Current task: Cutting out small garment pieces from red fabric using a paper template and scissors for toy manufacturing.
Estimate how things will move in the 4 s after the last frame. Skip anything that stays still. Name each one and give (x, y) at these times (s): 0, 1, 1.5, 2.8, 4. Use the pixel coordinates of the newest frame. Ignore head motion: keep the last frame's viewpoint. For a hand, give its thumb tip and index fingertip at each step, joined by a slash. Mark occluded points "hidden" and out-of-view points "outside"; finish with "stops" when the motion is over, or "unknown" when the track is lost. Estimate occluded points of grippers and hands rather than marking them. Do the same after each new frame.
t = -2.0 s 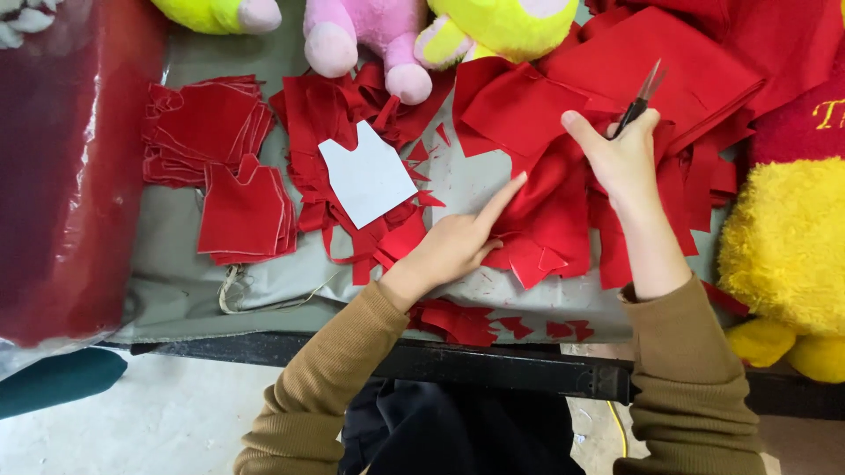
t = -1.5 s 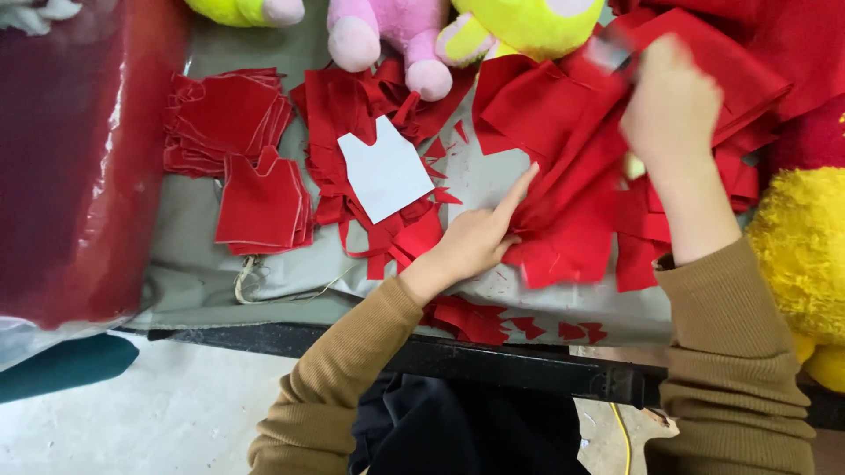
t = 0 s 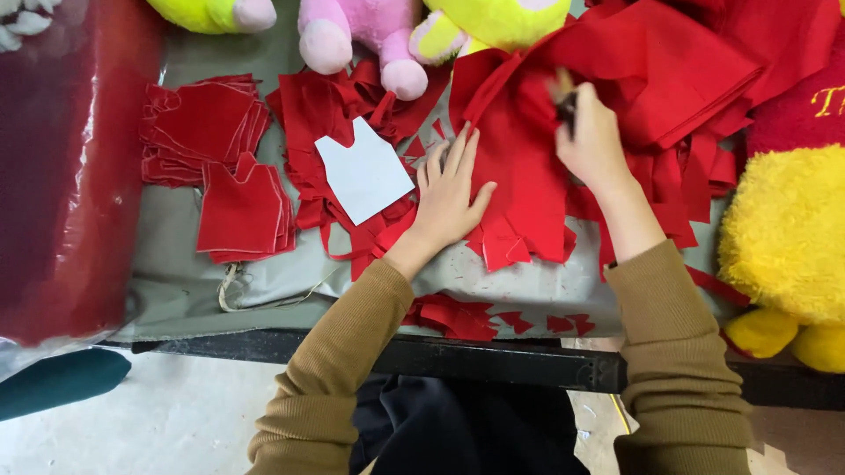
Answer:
black thread snips: (566, 103) (623, 158) (655, 153) (639, 191) (574, 220)
long red fabric sheet: (522, 158) (516, 176) (516, 176) (541, 169) (528, 159)
left hand: (492, 184)/(475, 133) (492, 235)/(496, 221) (450, 211)/(423, 196) (582, 231)/(578, 192) (564, 177)/(551, 168)
right hand: (567, 125)/(574, 110) (614, 174)/(632, 173) (631, 164)/(661, 171) (597, 186)/(628, 193) (568, 214)/(560, 240)

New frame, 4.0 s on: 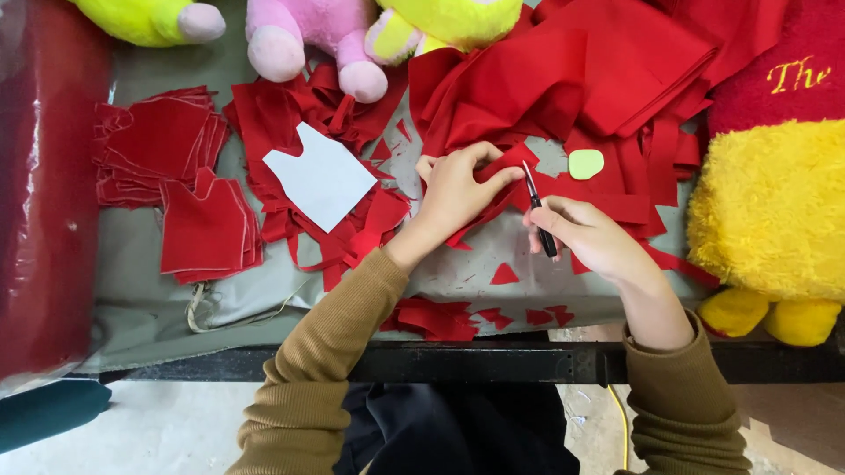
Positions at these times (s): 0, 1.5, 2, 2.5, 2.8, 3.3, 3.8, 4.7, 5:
black thread snips: (539, 214) (541, 214) (540, 210) (540, 206) (538, 206) (540, 200) (563, 172) (564, 128) (619, 105)
long red fabric sheet: (486, 156) (483, 157) (483, 156) (481, 162) (481, 162) (483, 162) (480, 188) (488, 179) (497, 165)
left hand: (524, 171)/(512, 164) (522, 188)/(519, 187) (519, 187)/(518, 184) (519, 205)/(515, 203) (518, 203)/(514, 204) (523, 207)/(519, 205) (457, 176)/(409, 127) (477, 137)/(469, 130) (454, 118)/(463, 109)
right hand: (532, 209)/(527, 235) (533, 208)/(531, 236) (532, 206)/(532, 234) (535, 204)/(535, 230) (532, 203)/(535, 233) (535, 198)/(533, 224) (521, 187)/(547, 187) (527, 151)/(555, 154) (568, 106)/(592, 120)

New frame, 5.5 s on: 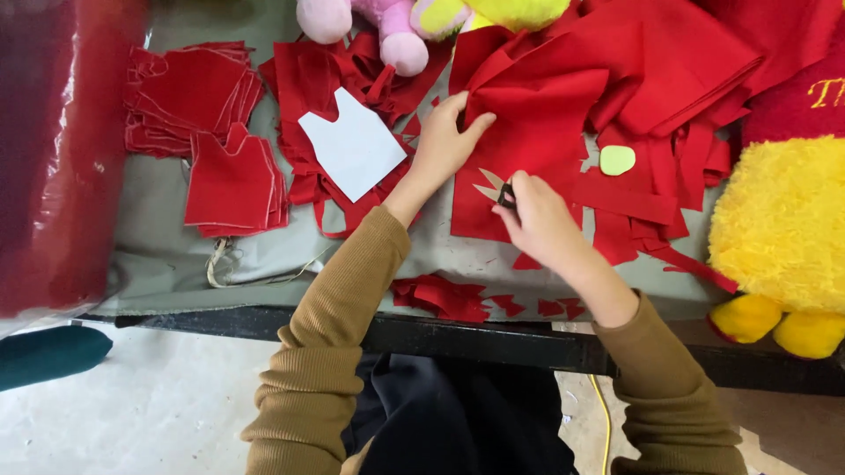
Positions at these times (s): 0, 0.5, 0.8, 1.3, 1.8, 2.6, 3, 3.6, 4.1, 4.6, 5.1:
black thread snips: (503, 194) (643, 133) (632, 128) (624, 143) (604, 136) (607, 147) (644, 145) (662, 149) (574, 166) (559, 170) (553, 174)
yellow tailor's chalk: (617, 160) (617, 160) (619, 150) (571, 151) (556, 130) (575, 160) (595, 144) (612, 150) (549, 184) (542, 191) (541, 195)
white paper vest template: (354, 146) (354, 146) (354, 146) (357, 142) (360, 133) (524, 180) (544, 171) (522, 183) (516, 195) (516, 198) (514, 204)
left hand: (495, 115)/(486, 98) (527, 227)/(527, 164) (438, 160)/(432, 104) (357, 163)/(294, 102) (350, 153)/(301, 114) (508, 140)/(503, 122) (518, 159)/(514, 110) (505, 181)/(504, 125) (501, 227)/(511, 184) (503, 223)/(514, 192) (504, 228)/(510, 196)
right hand: (496, 211)/(512, 198) (614, 154)/(651, 148) (602, 158)/(642, 141) (576, 140)/(603, 141) (568, 134)/(581, 138) (581, 156)/(590, 155) (609, 148)/(621, 149) (631, 149)/(642, 148) (567, 172)/(577, 174) (554, 184)/(566, 183) (549, 190)/(561, 183)

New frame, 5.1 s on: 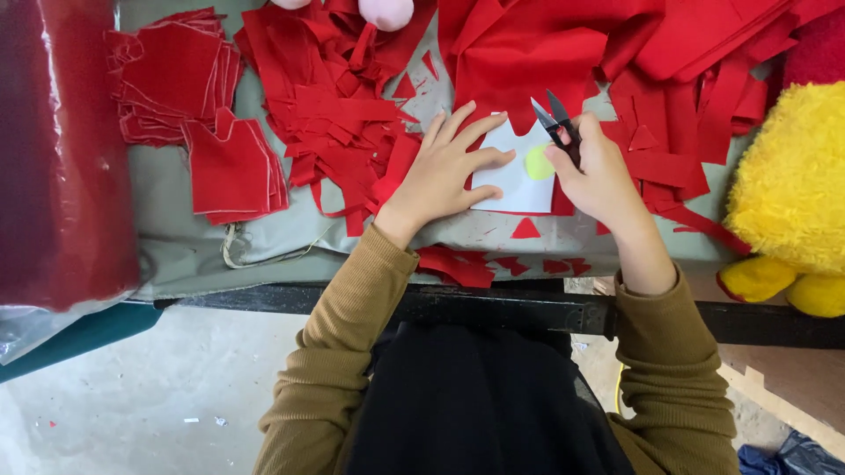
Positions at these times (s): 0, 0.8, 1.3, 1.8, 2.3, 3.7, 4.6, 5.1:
black thread snips: (558, 128) (596, 136) (576, 132) stops
yellow tailor's chalk: (539, 162) (612, 160) (610, 168) (551, 211) (542, 212) hidden (593, 198) (567, 203)
left hand: (502, 196)/(508, 161) (500, 194)/(514, 160) (498, 194)/(509, 161) (501, 192)/(510, 161) (501, 191)/(508, 160) (500, 194)/(501, 160) (501, 191)/(510, 153) (533, 193)/(523, 148)
right hand: (552, 149)/(565, 141) (604, 162)/(638, 100) (619, 163)/(615, 160) (555, 214)/(552, 213) (556, 215)/(553, 216) (540, 218)/(535, 220) (606, 207)/(601, 204) (566, 209)/(578, 193)

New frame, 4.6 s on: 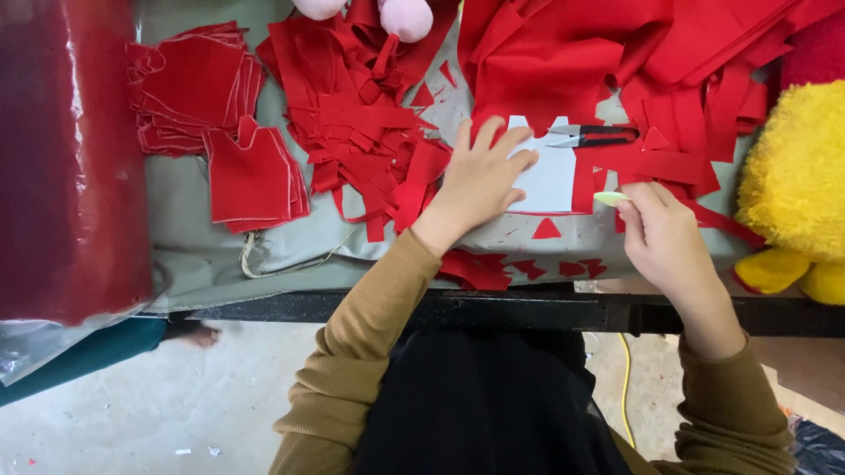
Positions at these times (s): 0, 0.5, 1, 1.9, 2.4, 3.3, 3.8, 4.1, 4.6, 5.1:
black thread snips: (591, 135) (591, 135) (591, 135) (590, 128) (675, 124) stops
yellow tailor's chalk: (611, 198) (587, 203) (579, 197) (596, 143) (668, 147) (579, 188) (597, 206) (584, 199) (583, 167) (580, 154)
left hand: (519, 195)/(529, 157) (551, 195)/(539, 152) (549, 196)/(552, 149) (550, 197)/(554, 148) (551, 199)/(551, 141) (548, 196)/(552, 149) stops
right hand: (625, 206)/(619, 203) (586, 209)/(597, 193) (578, 201)/(584, 195) (606, 141)/(610, 140) (681, 152)/(689, 159) (574, 192)/(582, 215) (600, 209)/(609, 232) (586, 202)/(599, 225) (587, 173)/(600, 190) (585, 161)/(597, 177)

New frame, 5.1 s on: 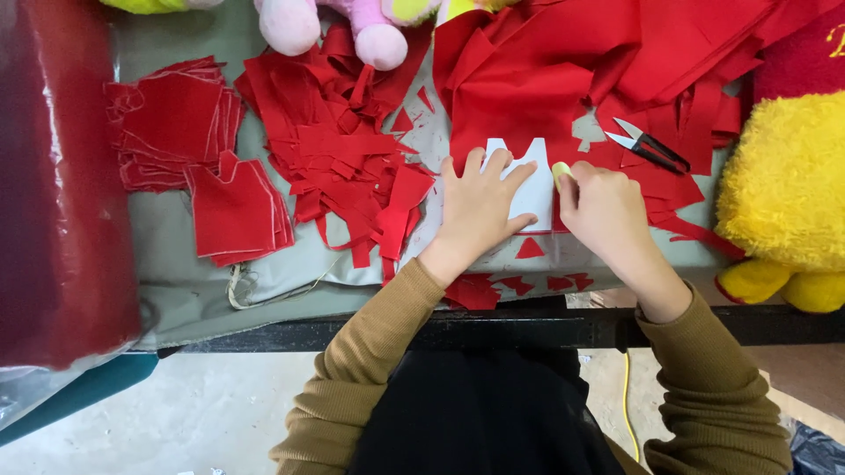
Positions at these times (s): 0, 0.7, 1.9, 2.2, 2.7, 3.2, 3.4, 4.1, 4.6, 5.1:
yellow tailor's chalk: (560, 173) (547, 131) (553, 140) (552, 143) (564, 173) (539, 127) (538, 126) (534, 118) (505, 128) (491, 129)
left hand: (530, 215)/(531, 171) (532, 215)/(530, 171) (530, 215)/(535, 159) (531, 216)/(535, 158) (528, 216)/(535, 161) (524, 190)/(535, 158) (521, 187)/(534, 156) (527, 213)/(532, 159) (524, 196)/(524, 180) (521, 199)/(531, 176)
right hand: (565, 180)/(578, 194) (551, 139)/(557, 149) (557, 139)/(567, 153) (561, 146)/(567, 157) (576, 175)/(578, 182) (548, 119)/(553, 126) (550, 120)/(557, 130) (542, 114)/(543, 118) (515, 123)/(525, 130) (500, 124)/(510, 133)

